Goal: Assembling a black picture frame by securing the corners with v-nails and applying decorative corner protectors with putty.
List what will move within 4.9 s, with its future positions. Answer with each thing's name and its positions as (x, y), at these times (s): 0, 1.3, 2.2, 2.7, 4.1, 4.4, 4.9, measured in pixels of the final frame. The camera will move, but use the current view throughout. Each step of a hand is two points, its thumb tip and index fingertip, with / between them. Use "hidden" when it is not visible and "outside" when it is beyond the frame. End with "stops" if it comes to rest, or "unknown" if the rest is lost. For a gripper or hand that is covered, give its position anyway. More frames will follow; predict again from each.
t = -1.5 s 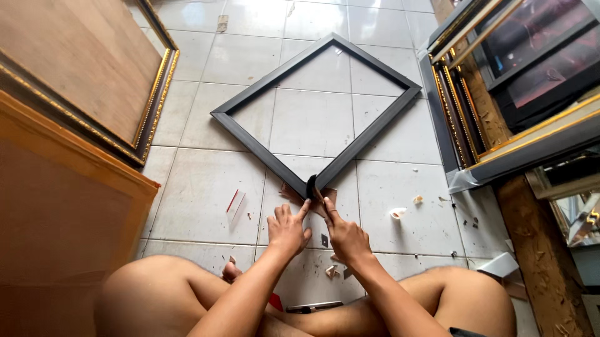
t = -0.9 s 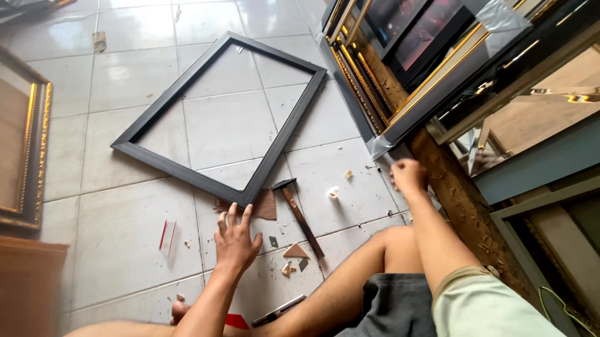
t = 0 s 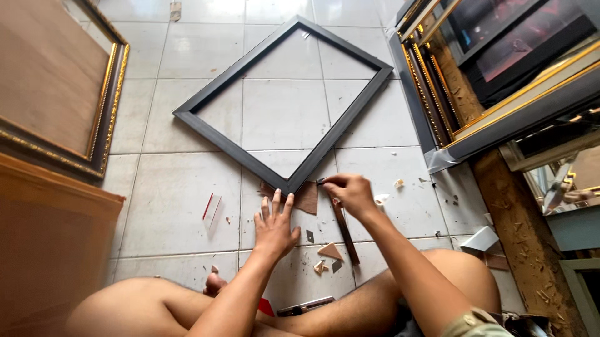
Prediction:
wooden-handled hammer: (342, 223) (342, 223) (342, 223) (342, 223) (305, 210) (310, 205) (330, 201)
right hand: (326, 184)/(324, 179) (295, 185)/(290, 178) (289, 188)/(287, 184) (288, 188)/(285, 183) (308, 212)/(301, 191) (308, 206)/(302, 182) (327, 206)/(332, 186)

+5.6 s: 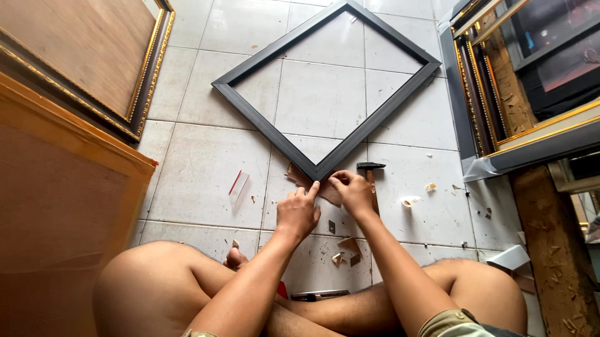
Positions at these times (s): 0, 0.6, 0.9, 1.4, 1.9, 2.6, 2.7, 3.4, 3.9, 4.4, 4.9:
black picture frame: (326, 84) (326, 84) (326, 84) (326, 84) (326, 84) (326, 84) (326, 84) (326, 84) (326, 84) (331, 73) (328, 81)
wooden-handled hammer: (372, 192) (372, 192) (372, 192) (372, 192) (373, 197) (339, 192) (340, 190) (334, 191) (332, 191) (376, 202) (379, 195)
left hand: (316, 210)/(316, 184) (316, 208)/(316, 180) (316, 209)/(316, 181) (316, 209)/(317, 180) (316, 210)/(316, 182) (320, 209)/(318, 174) (319, 208)/(318, 173) (318, 208)/(318, 174) (317, 208)/(317, 175) (320, 181)/(321, 161) (314, 173)/(310, 157)
right hand: (329, 180)/(329, 177) (322, 172)/(319, 168) (322, 173)/(319, 169) (319, 173)/(318, 168) (368, 205)/(379, 189) (338, 198)/(334, 174) (338, 195)/(335, 170) (334, 194)/(328, 170) (335, 198)/(331, 174) (362, 198)/(383, 186) (367, 192)/(373, 180)

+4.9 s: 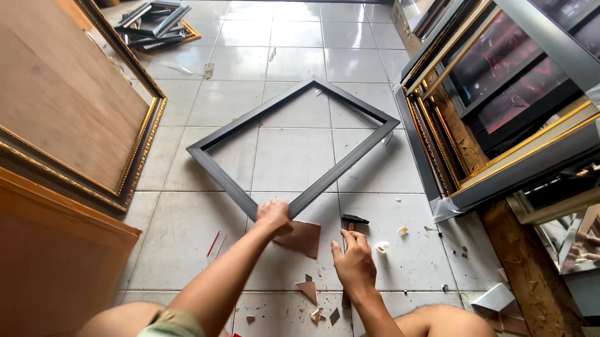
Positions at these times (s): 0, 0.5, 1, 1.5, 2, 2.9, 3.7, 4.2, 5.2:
black picture frame: (295, 145) (295, 157) stops
small white glue bottle: (382, 247) (382, 247) (382, 247) (382, 247) (382, 247) (372, 240) (303, 254) (302, 254) (308, 251)
small triangular wooden corner piece: (307, 289) (307, 289) (289, 283) (292, 248) (285, 244) (287, 251) (262, 235) stops
left hand: (288, 229)/(285, 214) (304, 239)/(298, 218) (271, 255)/(271, 257) (290, 247)/(293, 242) (276, 239)/(276, 231) (287, 282)/(297, 252) (282, 270)/(275, 234) stops
right hand: (335, 243)/(342, 231) (321, 280)/(317, 271) (297, 283)/(293, 274) (293, 254)/(293, 256) (296, 248)/(296, 268) (360, 235)/(363, 234) (298, 256)/(302, 261) (298, 257)/(302, 264) (303, 256)/(310, 265)

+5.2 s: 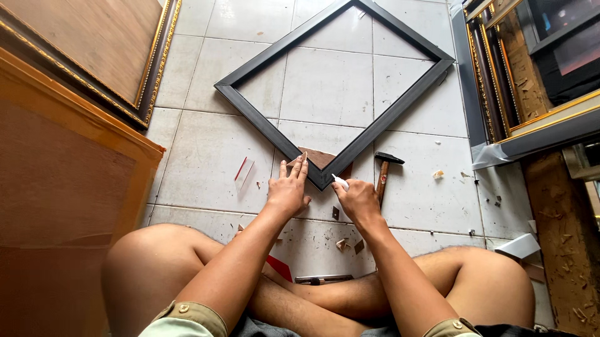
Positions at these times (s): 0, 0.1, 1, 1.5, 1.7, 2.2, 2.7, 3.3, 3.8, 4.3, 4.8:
small white glue bottle: (340, 182) (337, 182) (326, 184) (320, 185) (324, 182) (371, 166) (369, 172) stops
small triangular wooden corner piece: (297, 159) (298, 159) (298, 163) (289, 151) (292, 152) (310, 159) (319, 172) (323, 175) (312, 177) (319, 180) (325, 178)
left hand: (309, 200)/(305, 163) (309, 200)/(305, 163) (293, 171)/(301, 166) (289, 165)/(281, 156) (291, 163)/(286, 159) (296, 164)/(301, 158) (304, 169)/(311, 164) (309, 171)/(316, 168) (305, 168)/(307, 158) (309, 179)/(315, 169) (320, 180)/(317, 174)
right hand: (334, 186)/(340, 197) (330, 187)/(336, 196) (321, 186)/(331, 199) (314, 187)/(324, 200) (318, 187)/(326, 200) (368, 168)/(367, 173) (367, 184)/(387, 174) (320, 184)/(336, 166) (323, 183)/(332, 167) (325, 187)/(329, 181) (333, 176)/(335, 173)

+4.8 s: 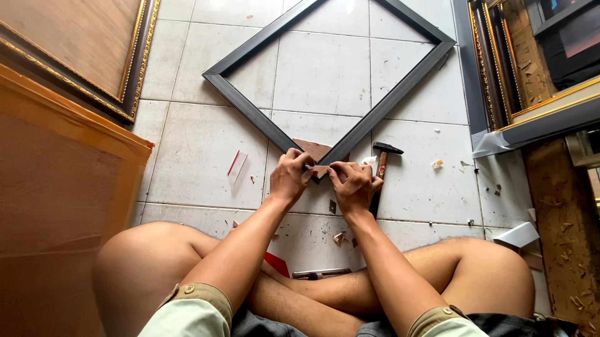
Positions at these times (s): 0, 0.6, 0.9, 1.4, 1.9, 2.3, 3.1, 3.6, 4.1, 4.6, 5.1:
black picture frame: (328, 73) (328, 73) (328, 73) (328, 73) (319, 76) (318, 71) outside outside outside outside (285, 98)
small triangular wooden corner piece: (321, 171) (321, 172) (317, 171) (317, 173) (313, 172) (314, 167) hidden hidden hidden hidden (332, 202)
left hand: (316, 173)/(312, 167) (311, 174)/(308, 174) (305, 180)/(310, 177) (304, 191)/(310, 167) (271, 155)/(264, 149) (281, 142)/(276, 146) outside outside outside outside/(331, 16) (271, 159)/(293, 153)
right hand: (329, 169)/(331, 166) (328, 173)/(329, 168) (328, 192)/(319, 173) (339, 185)/(319, 172) (331, 170)/(310, 147) (333, 167)/(317, 150) outside outside outside (440, 106)/(476, 84) (328, 212)/(336, 204)

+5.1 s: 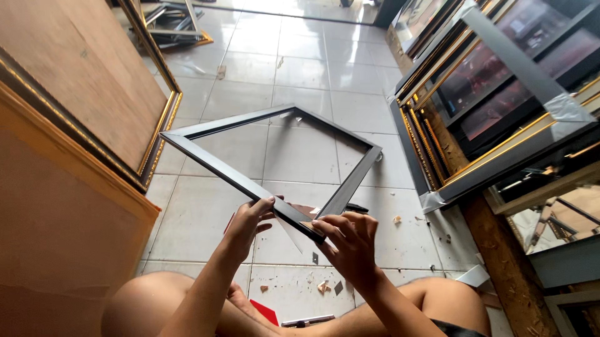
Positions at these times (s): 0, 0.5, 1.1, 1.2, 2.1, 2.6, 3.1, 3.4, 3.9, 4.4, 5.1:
black picture frame: (279, 161) (283, 167) (286, 169) (287, 171) (285, 160) (308, 144) (276, 140) (280, 144) (285, 147) stops
small triangular wooden corner piece: (313, 227) (306, 241) (311, 249) (317, 252) (365, 216) (399, 174) (367, 149) (370, 158) (376, 162) stops
brown plywood scrap: (302, 211) (302, 211) (302, 211) (302, 211) (302, 211) (302, 211) (295, 223) (295, 234) stops
left hand: (271, 198)/(284, 197) (267, 208)/(274, 213) (272, 218)/(281, 217) (276, 222)/(285, 221) (315, 232)/(308, 211) (257, 180)/(261, 191) (265, 197)/(272, 212) (289, 224)/(284, 223) (296, 234)/(290, 233) (298, 239)/(295, 236) (279, 209)/(279, 211)
right hand: (310, 232)/(315, 224) (312, 239)/(314, 235) (340, 252)/(315, 262) (341, 246)/(315, 264) (338, 210)/(332, 222) (380, 175)/(374, 182) (292, 241)/(295, 227) (322, 232)/(320, 232) (464, 283)/(463, 276) (471, 299)/(484, 288) (480, 281)/(484, 282)

